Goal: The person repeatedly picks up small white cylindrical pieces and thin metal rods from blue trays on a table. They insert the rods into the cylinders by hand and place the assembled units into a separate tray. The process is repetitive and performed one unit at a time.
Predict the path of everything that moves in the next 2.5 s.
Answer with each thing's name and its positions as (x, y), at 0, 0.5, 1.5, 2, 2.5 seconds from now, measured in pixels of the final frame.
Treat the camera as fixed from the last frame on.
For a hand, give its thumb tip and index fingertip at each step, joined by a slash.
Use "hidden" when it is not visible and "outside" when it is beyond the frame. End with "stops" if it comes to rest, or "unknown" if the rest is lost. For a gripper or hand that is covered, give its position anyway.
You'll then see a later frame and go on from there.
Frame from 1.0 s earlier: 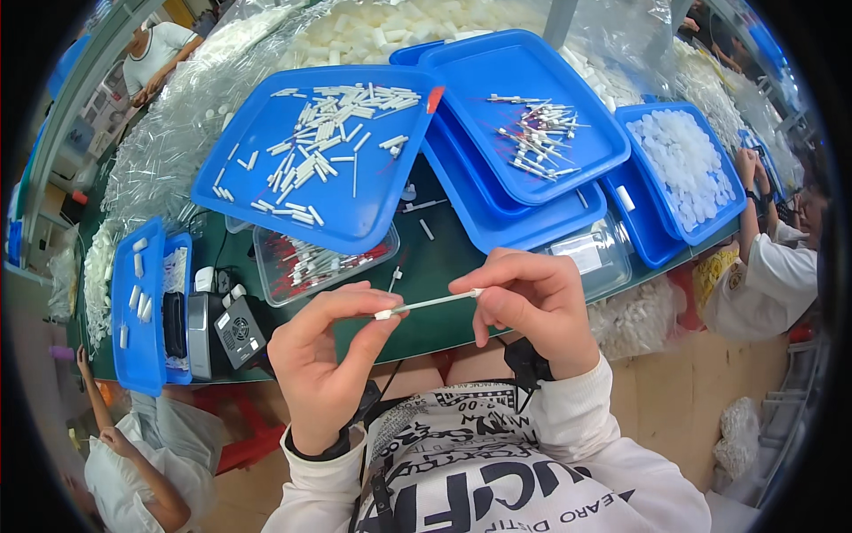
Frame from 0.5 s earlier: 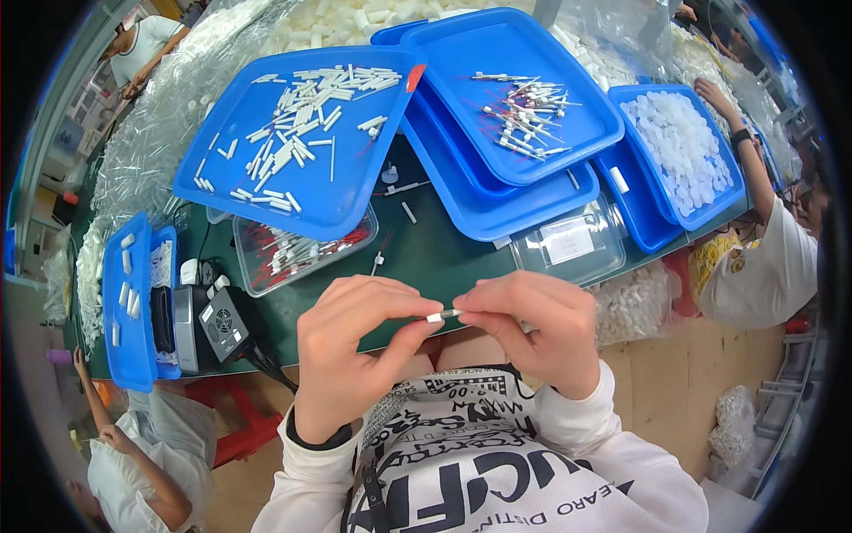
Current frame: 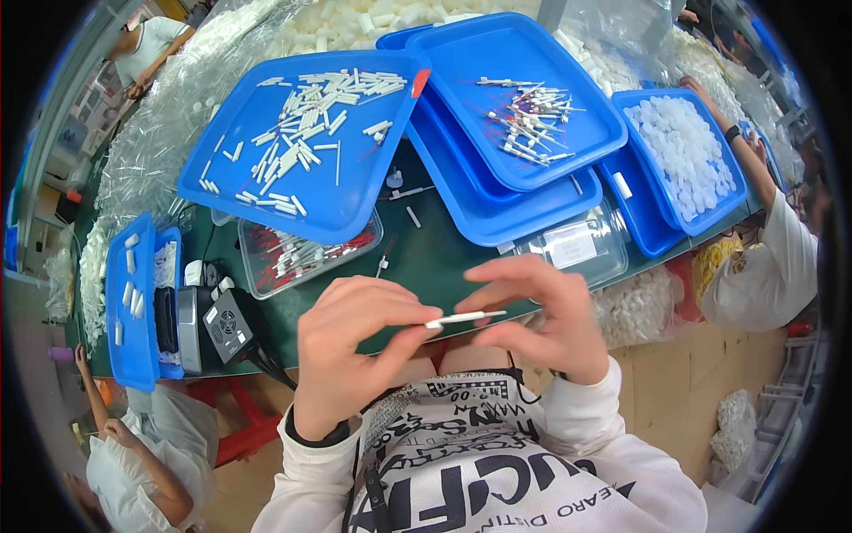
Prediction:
small white cylindrical sleeve: hidden hidden hidden (338, 161) (465, 231)
left hand: (420, 325)/(427, 312) (288, 255)/(282, 245) (304, 246)/(296, 232) (305, 246)/(303, 233) (299, 283)/(299, 252)
right hand: (475, 336)/(474, 272) (519, 163)/(520, 164) (308, 204)/(311, 188) (351, 167)/(360, 152) (470, 241)/(462, 228)

